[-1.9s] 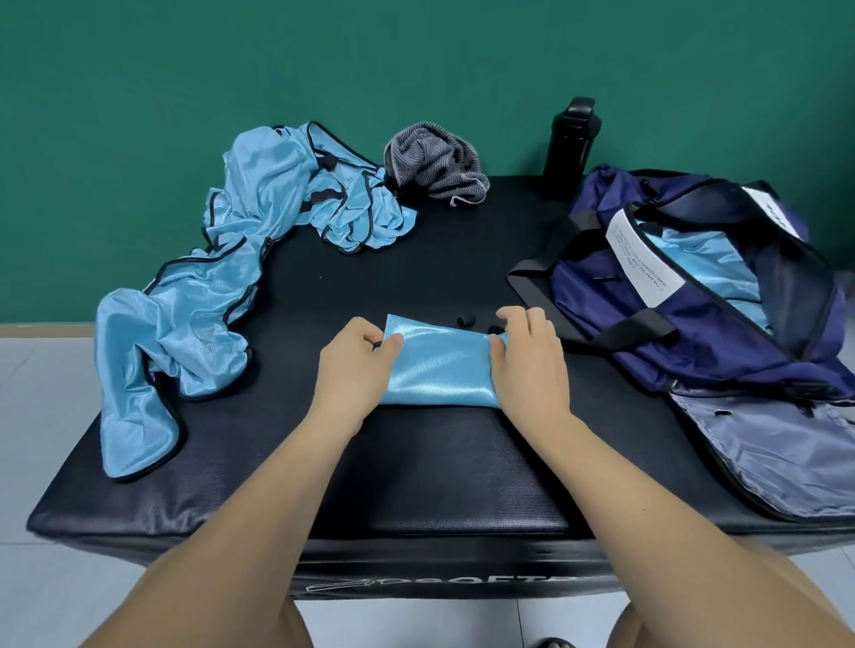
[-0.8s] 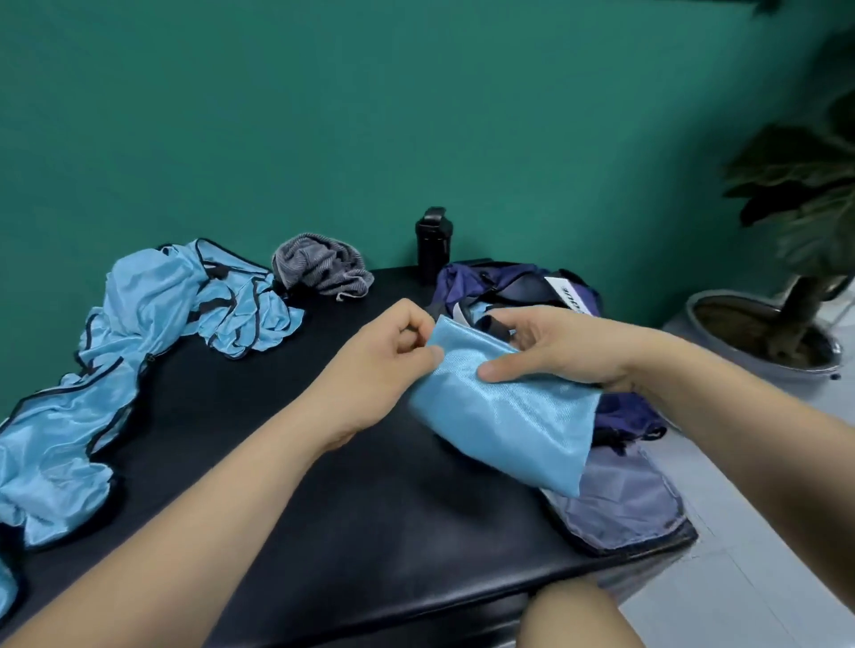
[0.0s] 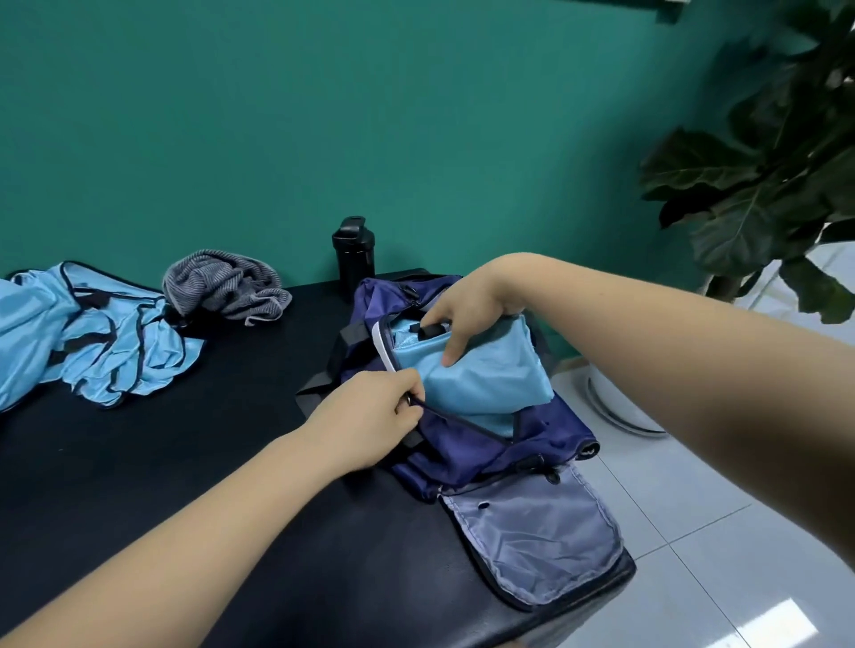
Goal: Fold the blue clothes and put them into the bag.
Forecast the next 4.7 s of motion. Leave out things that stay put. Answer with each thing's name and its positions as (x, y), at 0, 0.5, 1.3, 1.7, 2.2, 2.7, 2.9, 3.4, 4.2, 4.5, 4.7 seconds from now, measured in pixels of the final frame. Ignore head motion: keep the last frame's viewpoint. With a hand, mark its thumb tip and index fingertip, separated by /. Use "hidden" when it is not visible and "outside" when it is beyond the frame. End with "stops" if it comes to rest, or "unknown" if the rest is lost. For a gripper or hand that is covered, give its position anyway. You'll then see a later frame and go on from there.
folded light blue vest: (478, 371) (474, 389) (489, 399) stops
light blue vest with black trim: outside outside outside outside outside outside outside outside outside (45, 598) (74, 564)
left hand: (414, 403)/(417, 403) (419, 405)/(413, 407) (477, 407)/(480, 393) (471, 420)/(503, 398) (481, 388)/(489, 374) (258, 489)/(271, 478) (195, 517)/(205, 499) outside (131, 589)/(158, 543) (156, 647)/(207, 614) (82, 618)/(145, 612)
right hand: (446, 366)/(426, 346) (451, 398)/(425, 372) (491, 366)/(494, 370) (495, 329)/(515, 333) (489, 330)/(499, 332) (325, 424)/(320, 434) (258, 480)/(248, 489) (217, 539)/(219, 506) (232, 516)/(222, 491) (298, 482)/(271, 438) (296, 491)/(275, 462)

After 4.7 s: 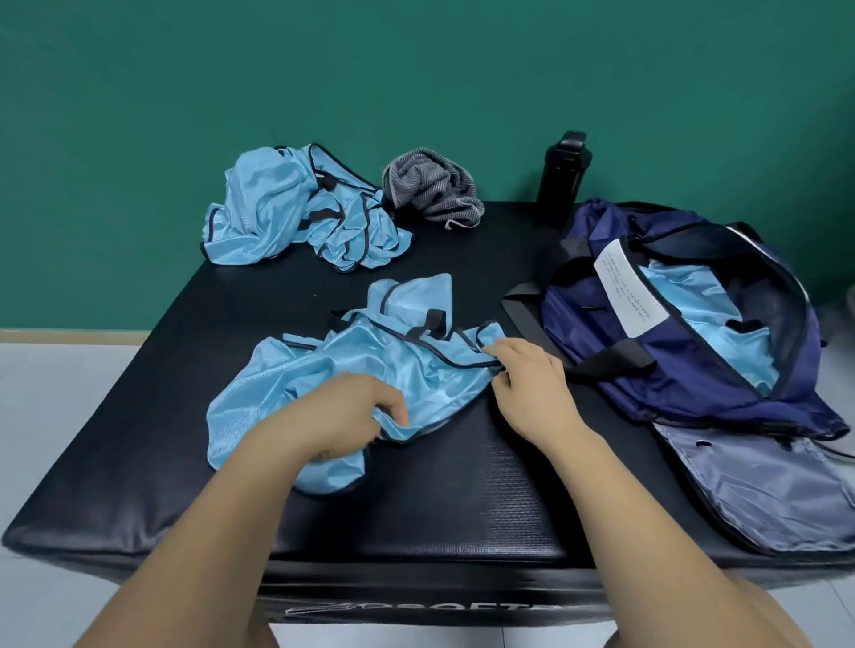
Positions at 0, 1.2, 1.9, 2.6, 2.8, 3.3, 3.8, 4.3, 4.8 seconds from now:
light blue vest with black trim: (361, 374) (385, 382) (318, 489) (284, 554) (289, 605) outside outside outside (410, 487)
left hand: (359, 415)/(405, 426) (411, 364)/(403, 358) (383, 568)/(367, 604) (259, 523)/(291, 505) (229, 489)/(258, 473) (41, 224)/outside outside (320, 487)/(291, 379) (347, 520)/(284, 497)
right hand: (504, 377)/(486, 348) (481, 390)/(495, 372) outside (383, 529)/(387, 545) (390, 483)/(385, 479) (407, 250)/(387, 271) unknown

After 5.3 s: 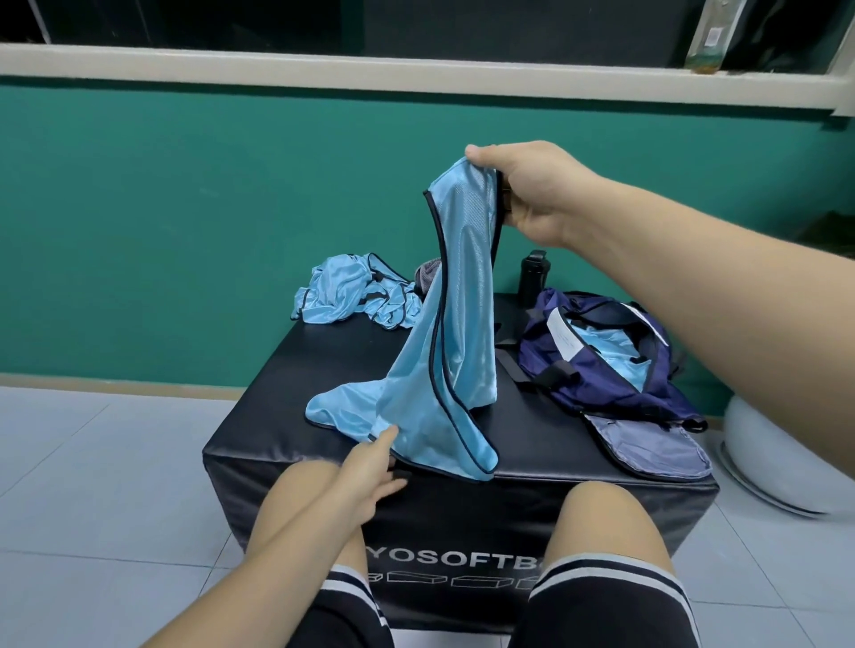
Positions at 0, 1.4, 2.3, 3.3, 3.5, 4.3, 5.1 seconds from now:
light blue vest with black trim: (438, 347) (436, 338) (435, 343) (374, 374) (380, 355) (417, 264) (441, 354)
left hand: (399, 426)/(394, 435) (467, 443)/(456, 449) (437, 453)/(436, 453) (200, 401)/(202, 386) (173, 286)/(168, 287) outside (318, 127)/(294, 151)
right hand: (462, 158)/(465, 167) (446, 152)/(451, 161) (451, 161)/(458, 167) (457, 148)/(457, 149) (488, 127)/(485, 129) outside (567, 131)/(573, 159)

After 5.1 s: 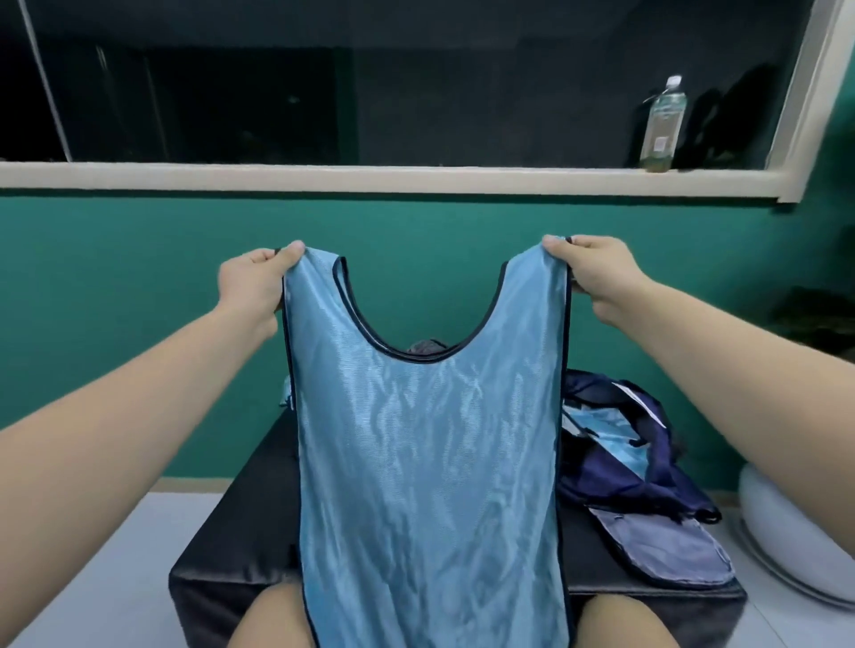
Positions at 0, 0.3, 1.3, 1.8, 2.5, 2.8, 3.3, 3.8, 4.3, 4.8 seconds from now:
light blue vest with black trim: (427, 468) (425, 462) (415, 468) (419, 482) (417, 467) (417, 467) (418, 467) (411, 469) stops
left hand: (306, 243)/(283, 265) (329, 293)/(302, 311) (356, 347)/(351, 350) (357, 364)/(350, 365) (383, 473)/(387, 459) (473, 521)/(475, 506) (509, 566)/(498, 557) (444, 509)/(447, 513) (446, 503)/(451, 509) (456, 498)/(459, 505)
right hand: (538, 239)/(547, 261) (510, 289)/(531, 305) (479, 351)/(488, 348) (487, 368)/(490, 357) (486, 456)/(479, 437) (517, 496)/(510, 480) (506, 520)/(516, 522) (512, 520)/(515, 521) (475, 533)/(486, 506) (488, 508)/(491, 504)

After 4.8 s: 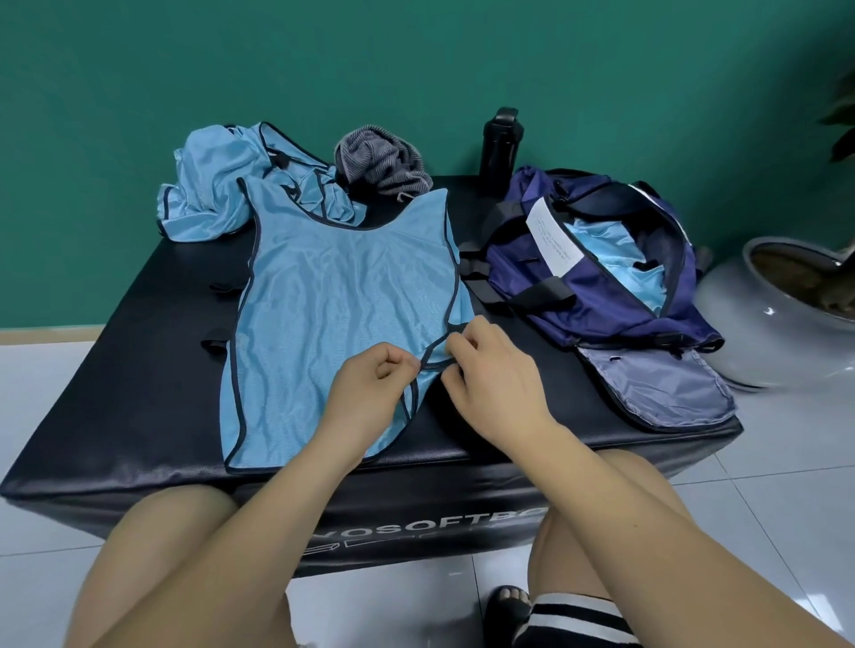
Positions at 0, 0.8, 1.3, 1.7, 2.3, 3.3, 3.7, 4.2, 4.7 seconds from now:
light blue vest with black trim: (345, 325) (352, 331) (353, 332) (356, 331) (360, 332) (369, 328) (368, 332) (364, 334) (361, 333)
left hand: (414, 358)/(419, 367) (467, 433)/(468, 440) (452, 425)/(457, 428) (444, 420)/(451, 422) (440, 428)/(447, 425) (246, 411)/(226, 404) (237, 408)/(223, 415) (223, 418)/(209, 412) (234, 407)/(225, 424)
right hand: (458, 365)/(463, 359) (550, 422)/(530, 425) (462, 403)/(483, 395) (499, 391)/(515, 381) (518, 400)/(528, 368) (233, 411)/(267, 404) (255, 416)/(268, 400) (227, 414)/(237, 404) (364, 370)/(362, 374)

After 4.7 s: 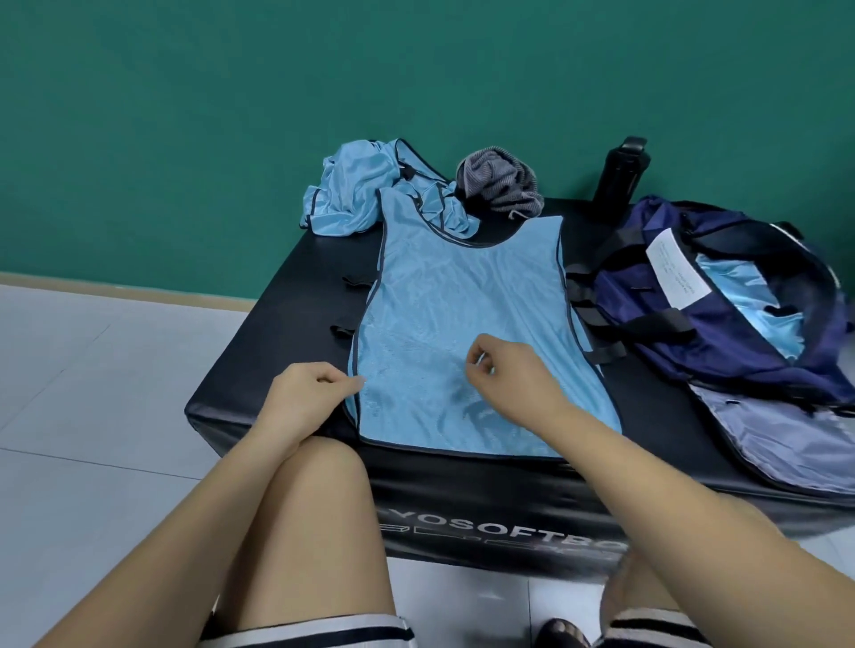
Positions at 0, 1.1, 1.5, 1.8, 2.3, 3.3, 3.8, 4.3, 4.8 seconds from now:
light blue vest with black trim: (474, 334) (469, 339) (471, 343) (467, 342) (466, 344) (466, 339) (461, 327) (460, 325) (464, 294)
left hand: (362, 379)/(353, 392) (363, 384)/(317, 405) (369, 350)/(329, 363) (354, 346)/(348, 346) (380, 328)/(377, 315) (403, 262)/(400, 254) (393, 215)/(393, 198) (406, 199)/(400, 199) (418, 157)/(407, 151)
right hand: (476, 368)/(474, 371) (618, 412)/(636, 412) (594, 355)/(614, 357) (575, 344)/(593, 341) (571, 335)/(570, 320) (528, 253)/(537, 243) (531, 221)/(534, 213) (539, 225)/(543, 221) (556, 165)/(551, 148)

